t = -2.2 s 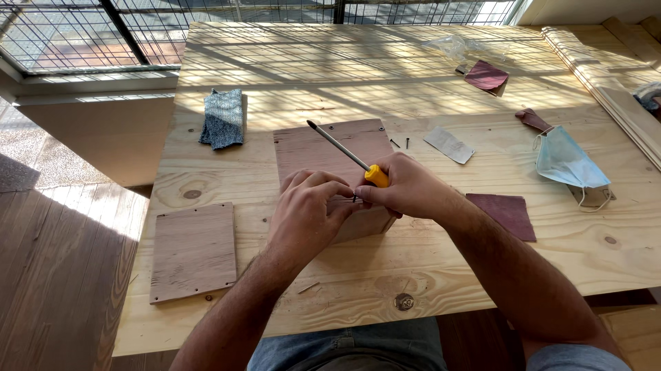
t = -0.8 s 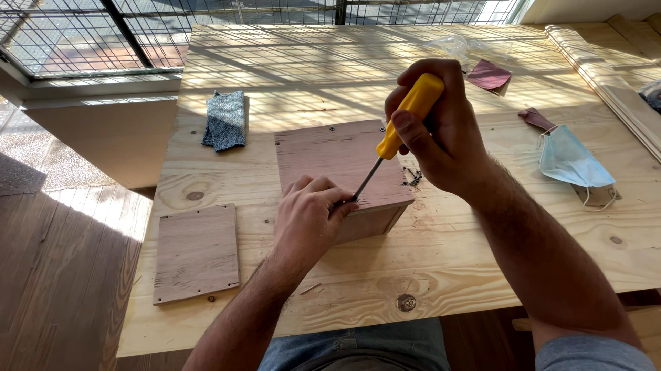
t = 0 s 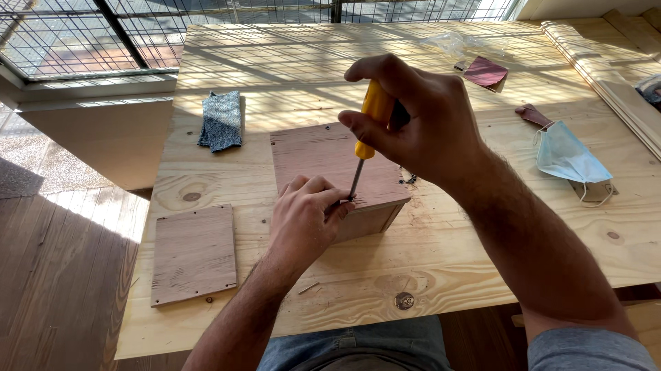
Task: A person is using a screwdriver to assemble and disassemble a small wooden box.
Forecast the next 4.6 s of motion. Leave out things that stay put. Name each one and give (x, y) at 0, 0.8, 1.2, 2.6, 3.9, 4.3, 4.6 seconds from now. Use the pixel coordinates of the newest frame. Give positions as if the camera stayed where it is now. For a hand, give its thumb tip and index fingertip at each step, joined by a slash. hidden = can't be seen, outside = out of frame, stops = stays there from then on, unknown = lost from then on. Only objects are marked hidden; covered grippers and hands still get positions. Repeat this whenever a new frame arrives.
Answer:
yellow-handled screwdriver: (367, 142) (365, 147) (368, 149) (368, 150) (365, 153) (371, 158) (366, 154)
left hand: (353, 204)/(351, 197) (357, 200)/(353, 190) (362, 188)/(359, 176) (365, 193)/(365, 189) (358, 200)/(356, 190) (363, 200)/(353, 196) (361, 199)/(352, 198)
right hand: (346, 116)/(349, 80) (335, 114)/(347, 96) (346, 118)/(355, 86) (351, 136)/(352, 97) (351, 140)/(347, 100) (347, 142)/(369, 112) (359, 152)/(347, 108)

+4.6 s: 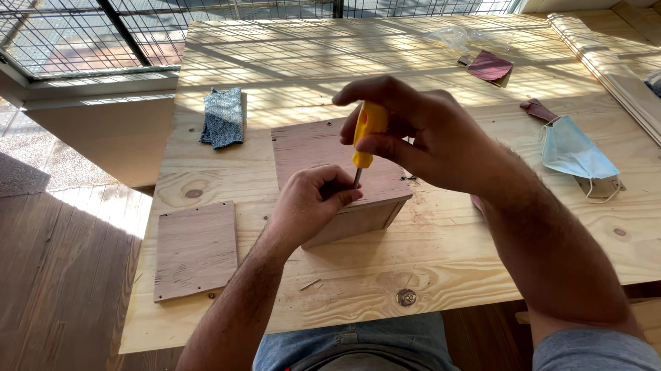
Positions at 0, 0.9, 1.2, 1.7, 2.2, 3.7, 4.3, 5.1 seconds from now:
right hand: (358, 149)/(345, 104) (355, 128)/(370, 97) (362, 145)/(361, 94) (350, 138)/(384, 95) (349, 145)/(391, 111) (354, 66)/(356, 115) (352, 76)/(355, 117) (360, 138)/(378, 151)

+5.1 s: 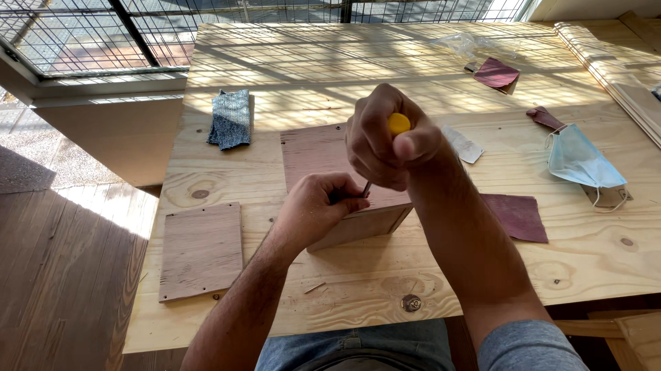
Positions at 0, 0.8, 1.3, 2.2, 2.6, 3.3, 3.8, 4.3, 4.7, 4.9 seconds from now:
yellow-handled screwdriver: (380, 163) (370, 159) (362, 164) (383, 168) (380, 168) (447, 158) (456, 162) (450, 168) (444, 174) (441, 179)
partly assembled plywood box: (345, 179) (345, 179) (345, 179) (345, 179) (345, 179) (351, 182) (354, 159) (353, 205) (340, 216) (340, 216)
left hand: (364, 203)/(360, 197) (364, 207)/(370, 195) (367, 204)/(368, 199) (367, 202)/(363, 198) (366, 200)/(365, 198) (304, 188)/(310, 184) (328, 173)/(324, 165) (342, 223)/(344, 203) (324, 253)/(328, 231) (331, 276)/(312, 202)
right hand: (375, 145)/(390, 158) (333, 112)/(361, 136) (340, 110)/(362, 139) (375, 127)/(391, 143) (355, 93)/(363, 128) (458, 160)/(457, 153) (450, 169)/(457, 157) (448, 174)/(454, 164) (442, 182)/(451, 167) (420, 176)/(428, 154)

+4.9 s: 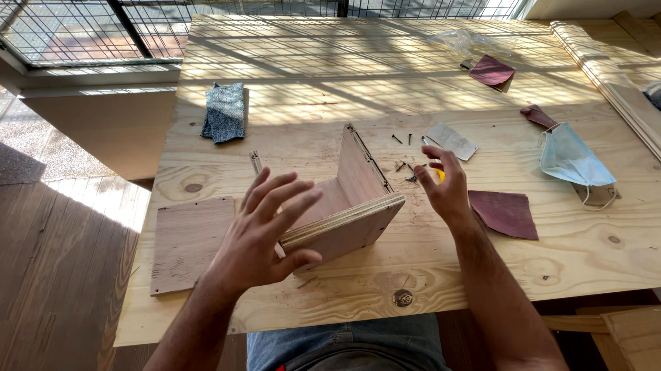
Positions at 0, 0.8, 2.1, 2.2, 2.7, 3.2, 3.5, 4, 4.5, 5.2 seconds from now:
partly assembled plywood box: (335, 206) (333, 204) (328, 202) (326, 203) (325, 201) (326, 201) (326, 202) (324, 202) (322, 202) (330, 212)
left hand: (325, 266)/(307, 193) (313, 250)/(267, 196) (238, 197)/(294, 207) (249, 191)/(288, 214) (277, 181)/(278, 221) (275, 179)/(275, 215) (273, 177)/(275, 215) (274, 181)/(276, 214) (254, 185)/(276, 192) (237, 229)/(173, 202)
right hand: (416, 169)/(424, 147) (362, 245)/(366, 229) (362, 235)/(382, 174) (332, 237)/(334, 200) (297, 238)/(295, 214) (279, 248)/(290, 222) (279, 249)/(294, 225) (280, 248)/(295, 226) (279, 251)/(292, 222) (391, 247)/(393, 235)

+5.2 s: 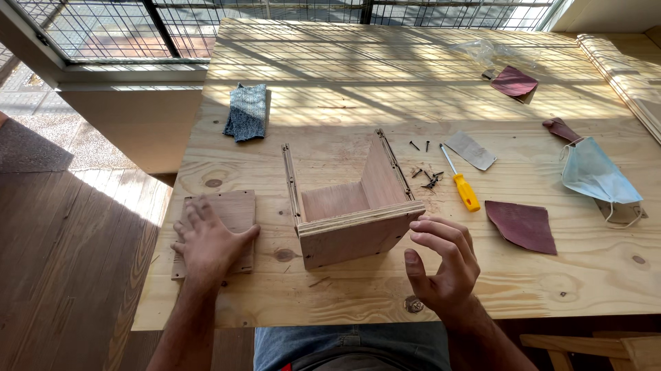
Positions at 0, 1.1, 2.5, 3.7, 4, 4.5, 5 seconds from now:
square plywood panel with drilled holes: (215, 234) (354, 165) (350, 172) (350, 161) (376, 172) (380, 181) (376, 179)
left hand: (257, 224)/(197, 195) (362, 215)/(395, 141) (287, 148)/(296, 135) (309, 136)/(302, 125) (319, 189)/(307, 161) (326, 204)/(321, 188) (324, 203)/(330, 192)
right hand: (411, 250)/(414, 238) (392, 141)/(399, 113) (386, 230)/(391, 167) (403, 197)/(427, 137) (423, 180)/(440, 154) (414, 174)/(432, 154) (414, 171)/(431, 153)

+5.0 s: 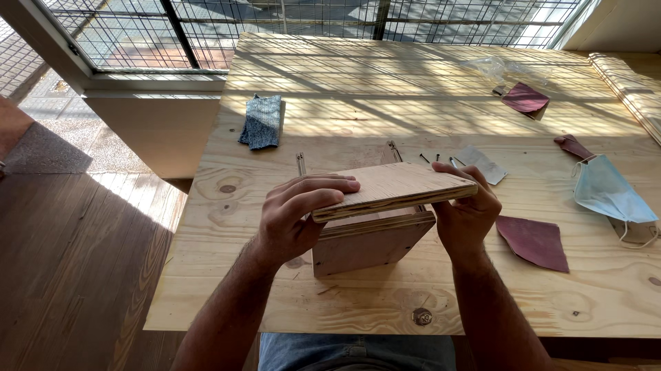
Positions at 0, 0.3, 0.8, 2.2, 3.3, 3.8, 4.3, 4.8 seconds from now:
partly assembled plywood box: (364, 221) (364, 221) (364, 221) (353, 213) (365, 210) stops
square plywood panel with drilled holes: (386, 189) (387, 185) (360, 174) (344, 183) (355, 191) (362, 188) stops
small black screw: hidden hidden hidden hidden hidden (431, 202) (416, 228) hidden
left hand: (336, 209)/(342, 199) (339, 201)/(334, 184) (320, 143)/(307, 129) (324, 240)/(298, 194) (345, 263)/(334, 245) (388, 250)/(378, 229) (395, 238)/(398, 227) (399, 238)/(397, 226)
right hand: (423, 182)/(440, 165) (424, 175)/(439, 158) (412, 166)/(416, 142) (405, 177)/(409, 142) (422, 189)/(426, 189) (442, 205)/(443, 198) (440, 223)/(418, 223) (404, 234)/(426, 229)

